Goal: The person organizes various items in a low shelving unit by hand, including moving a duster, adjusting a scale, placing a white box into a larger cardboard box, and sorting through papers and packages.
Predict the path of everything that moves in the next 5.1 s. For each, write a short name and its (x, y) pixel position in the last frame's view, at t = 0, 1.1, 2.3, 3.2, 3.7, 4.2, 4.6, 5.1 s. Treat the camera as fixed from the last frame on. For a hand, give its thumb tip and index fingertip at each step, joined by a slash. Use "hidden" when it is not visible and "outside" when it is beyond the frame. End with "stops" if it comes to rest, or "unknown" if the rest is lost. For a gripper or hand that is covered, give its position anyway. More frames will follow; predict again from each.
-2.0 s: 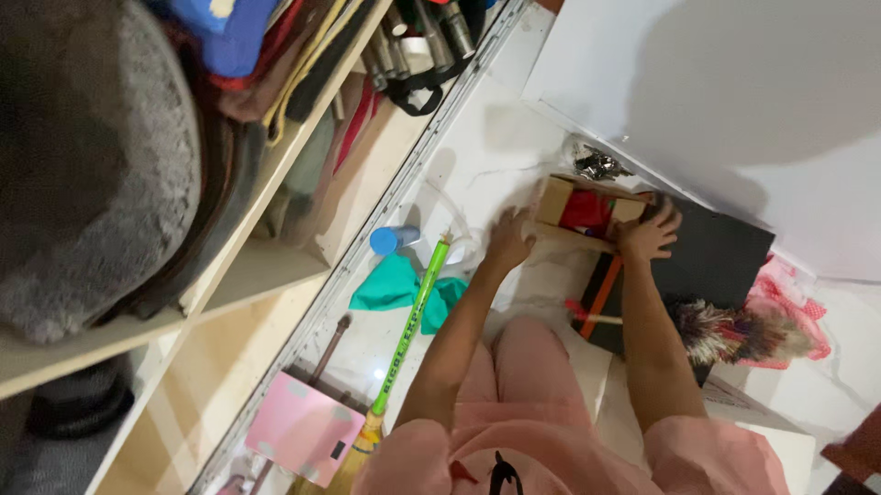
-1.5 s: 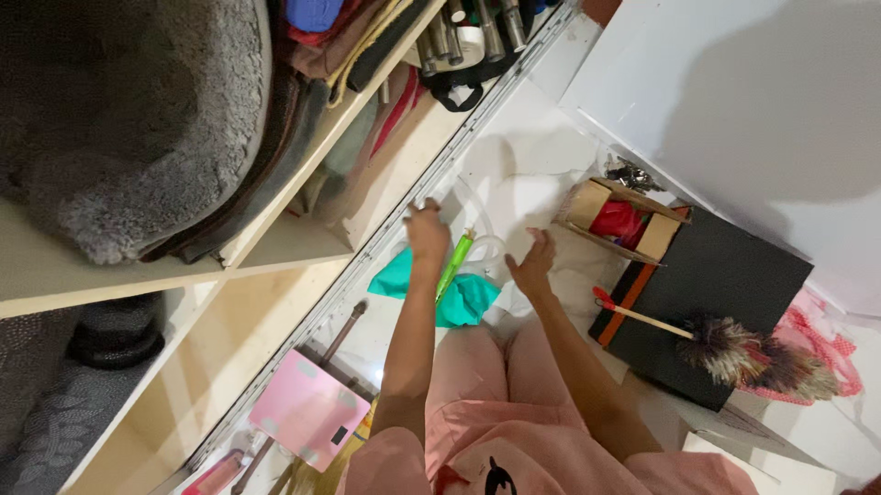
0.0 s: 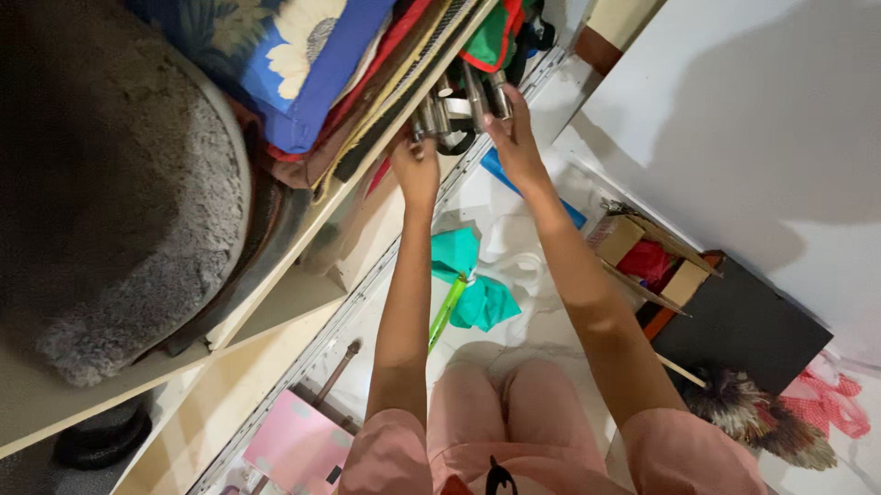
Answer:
blue plastic tube: (530, 188) (557, 250) (715, 317) stops
green and red bag of metal rods and rack parts: (482, 62) (491, 63) (491, 63) (560, 41) (552, 53) (578, 112) (572, 153) (564, 199)
left hand: (426, 134)/(408, 130) (559, 280)/(538, 248) (548, 239)/(533, 212) (517, 82)/(517, 92) (512, 129)/(488, 130) (542, 232)/(511, 207) (531, 288)/(500, 248) (496, 336)/(474, 289)
right hand: (489, 123)/(513, 89) (553, 291)/(572, 269) (597, 276)/(594, 270) (554, 78)/(578, 27) (545, 126)/(549, 97) (569, 225)/(572, 198) (553, 278)/(560, 253) (509, 336)/(515, 313)

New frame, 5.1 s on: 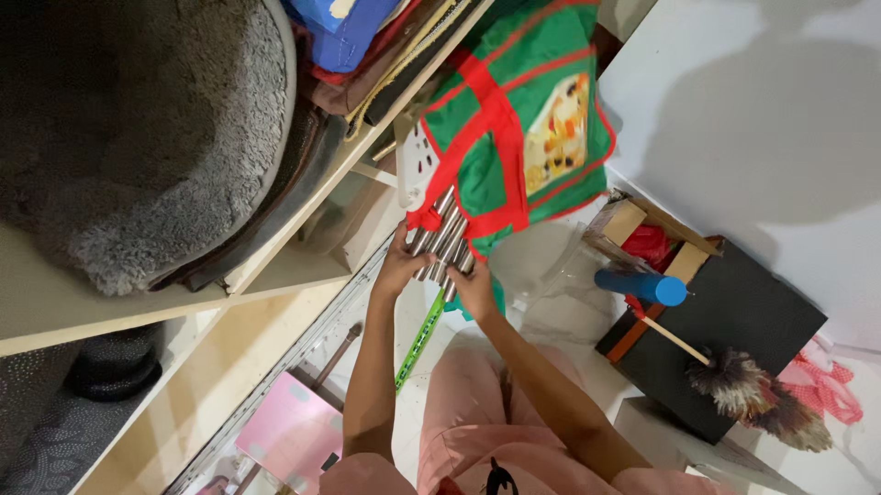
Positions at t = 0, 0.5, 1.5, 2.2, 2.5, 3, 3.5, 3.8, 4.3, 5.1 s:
green and red bag of metal rods and rack parts: (507, 148) (502, 198) (543, 197) (527, 188) (521, 187) (513, 194) (429, 375) outside outside outside
left hand: (434, 258)/(418, 218) (451, 272)/(432, 231) (495, 241)/(473, 210) (489, 216)/(496, 211) (497, 221)/(508, 218) (489, 226)/(487, 219) (392, 421)/(392, 408) outside outside outside
right hand: (450, 269)/(456, 250) (449, 286)/(448, 273) (572, 279)/(561, 266) (588, 249)/(614, 228) (539, 206)/(569, 171) (558, 190)/(559, 192) (435, 430)/(462, 426) outside outside (62, 483)/(50, 438)

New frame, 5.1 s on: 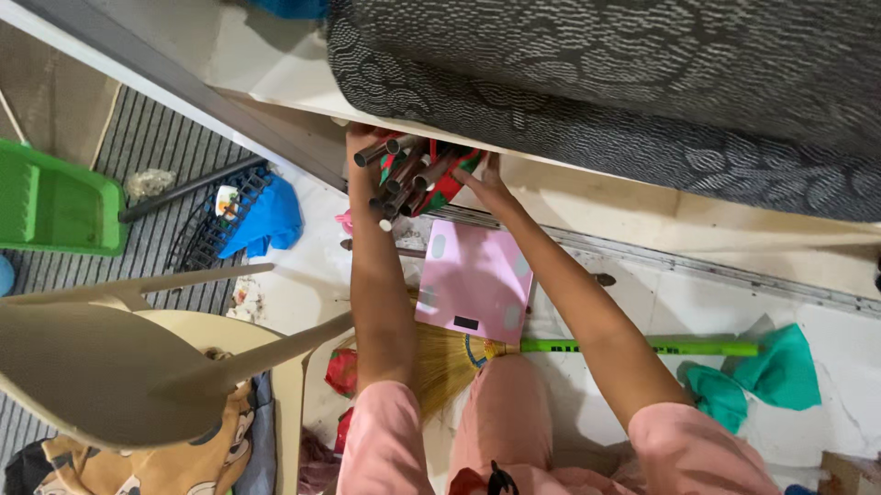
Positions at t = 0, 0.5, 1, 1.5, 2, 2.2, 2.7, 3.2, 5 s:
green and red bag of metal rods and rack parts: (424, 168) (404, 146) (412, 113) (426, 116) (441, 120) (447, 121) (447, 121) (447, 121) hidden
left hand: (377, 114)/(381, 107) (366, 169)/(366, 156) (432, 110)/(408, 100) (447, 100)/(424, 83) (482, 176)/(441, 142) (537, 267)/(500, 228) (648, 441)/(646, 421) outside unknown
right hand: (454, 166)/(484, 131) (439, 108)/(452, 93) (498, 47)/(517, 30) (510, 56)/(531, 35) (485, 209)/(501, 186) (533, 296)/(556, 276) (643, 440)/(636, 426) outside (864, 430)/outside

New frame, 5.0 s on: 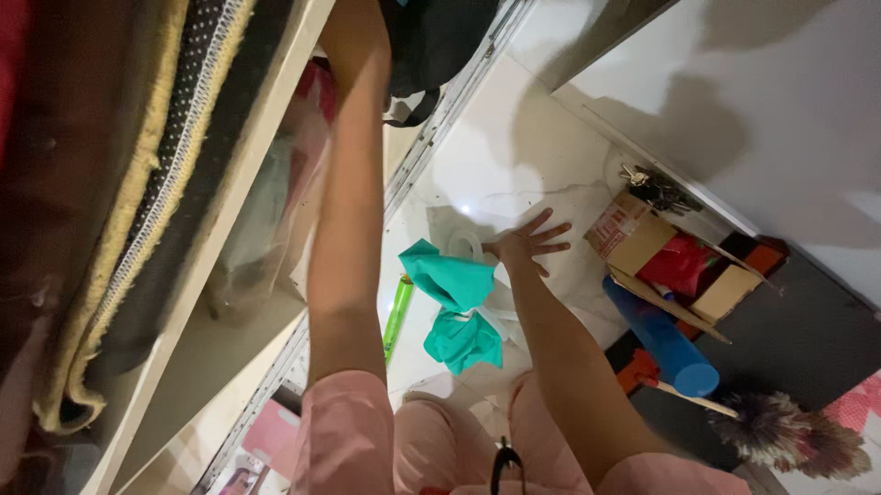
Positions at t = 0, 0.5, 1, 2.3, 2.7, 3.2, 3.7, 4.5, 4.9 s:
clear plastic bag with white papers: hidden hidden hidden hidden (458, 103) (467, 229) (487, 232) (492, 237) (480, 250)
crumpled brown paper envelope: hidden hidden hidden hidden (346, 51) (484, 123) (502, 130) (494, 144) (511, 150)
yellow and white papers with maroon card: hidden hidden hidden hidden hidden (412, 124) (458, 169) (451, 176) (454, 166)
blue patterned pouch: hidden hidden hidden hidden hidden (565, 103) (537, 119) (499, 139) (499, 139)
right hand: (474, 240)/(556, 212) (478, 239)/(559, 215) (476, 240)/(554, 213) (487, 243)/(554, 220) (491, 244)/(553, 222) (481, 240)/(540, 226) (491, 236)/(546, 223) (509, 243)/(555, 233) (508, 252)/(552, 241)

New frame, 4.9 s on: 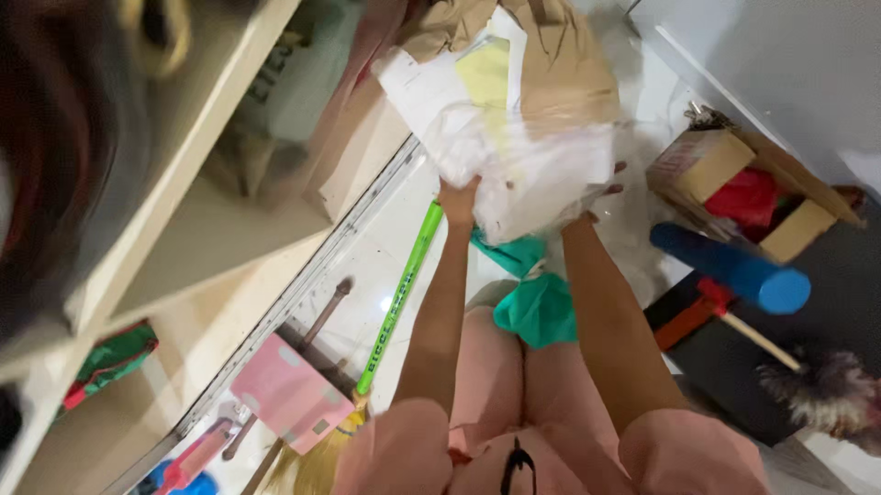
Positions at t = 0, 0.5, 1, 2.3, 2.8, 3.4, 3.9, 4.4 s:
teal cloth: (530, 286) (530, 286) (530, 286) (584, 326) (607, 298) stops
clear plastic bag with white papers: (516, 158) (501, 217) (512, 250) (491, 321) (495, 348) (482, 301) stops
crumpled brown paper envelope: (551, 62) (526, 112) (529, 130) (438, 173) (423, 176) (452, 188) (444, 141) (424, 160)
yellow and white papers with maroon card: (485, 80) (466, 135) (464, 148) (462, 230) (469, 243) (446, 251) (459, 196) (484, 164)
left hand: (481, 175)/(442, 163) (485, 229)/(460, 214) (413, 202)/(395, 188) (439, 267)/(429, 252) (454, 281)/(464, 272) (440, 268)/(411, 239) (399, 170)/(388, 156) (393, 187)/(376, 165)
right hand: (536, 178)/(585, 169) (584, 188)/(634, 180) (476, 227)/(475, 171) (567, 296)/(587, 291) (530, 256)/(523, 237) (485, 239)/(498, 173) (513, 167)/(505, 156) (522, 143)/(522, 144)

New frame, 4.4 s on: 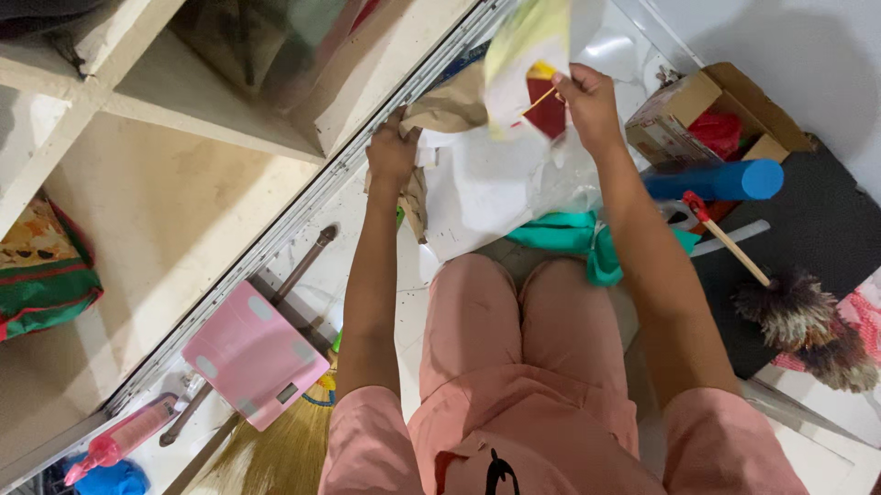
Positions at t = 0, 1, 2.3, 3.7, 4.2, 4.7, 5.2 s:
crumpled brown paper envelope: (447, 107) (453, 114) (463, 129) (509, 137) (514, 151) (519, 158) (511, 159)
yellow and white papers with maroon card: (530, 71) (553, 174) (509, 182) hidden hidden hidden hidden
left hand: (418, 125)/(403, 104) (455, 148)/(467, 122) (467, 174)/(466, 162) (465, 168)/(439, 139) (460, 167)/(437, 140) (473, 192)/(473, 160) (493, 156)/(468, 107)
right hand: (552, 81)/(549, 85) (573, 186)/(574, 181) (566, 160)/(578, 142) (469, 214)/(474, 188) (494, 215)/(489, 212) (471, 189)/(481, 164) (488, 192)/(501, 154)

